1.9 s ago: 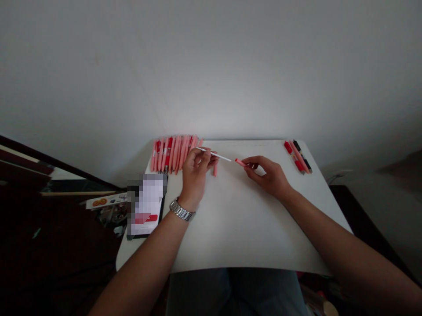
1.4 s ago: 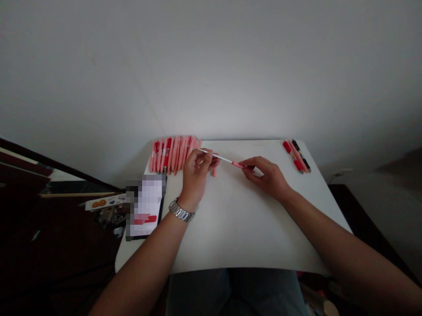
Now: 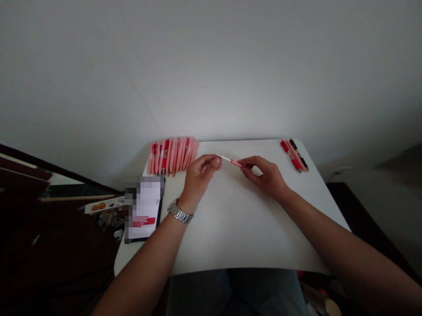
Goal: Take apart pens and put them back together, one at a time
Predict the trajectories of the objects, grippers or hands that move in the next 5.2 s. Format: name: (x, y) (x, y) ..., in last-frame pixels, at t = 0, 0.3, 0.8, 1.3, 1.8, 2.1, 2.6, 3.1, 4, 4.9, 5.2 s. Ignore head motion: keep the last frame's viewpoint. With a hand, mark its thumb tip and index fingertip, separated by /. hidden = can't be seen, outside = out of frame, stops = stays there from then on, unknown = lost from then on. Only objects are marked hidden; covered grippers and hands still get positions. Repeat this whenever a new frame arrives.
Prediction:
left hand: (220, 161)/(221, 159) (209, 157)/(212, 156) (210, 165)/(210, 160) (208, 166)/(210, 165) (209, 162)/(210, 163) (210, 159)/(210, 159) (211, 156)/(212, 152) (208, 155)/(207, 152) (213, 157)/(210, 154) (218, 161)/(216, 157) (219, 162)/(216, 156)

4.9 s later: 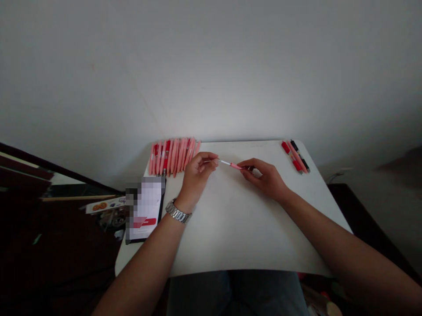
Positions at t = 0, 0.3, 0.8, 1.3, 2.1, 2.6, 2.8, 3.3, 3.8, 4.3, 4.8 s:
pink pen lower barrel: (219, 169) (219, 169) (219, 169) (219, 169) (202, 164) (204, 157) (204, 155) (205, 155) (207, 154) (211, 156) (219, 161)
left hand: (218, 162)/(216, 158) (219, 163)/(217, 157) (214, 159)/(213, 155) (206, 160)/(206, 155) (204, 166)/(203, 164) (206, 160)/(208, 155) (208, 157)/(208, 155) (201, 152)/(200, 154) (202, 153)/(201, 153) (208, 155)/(206, 155) (216, 160)/(215, 159)

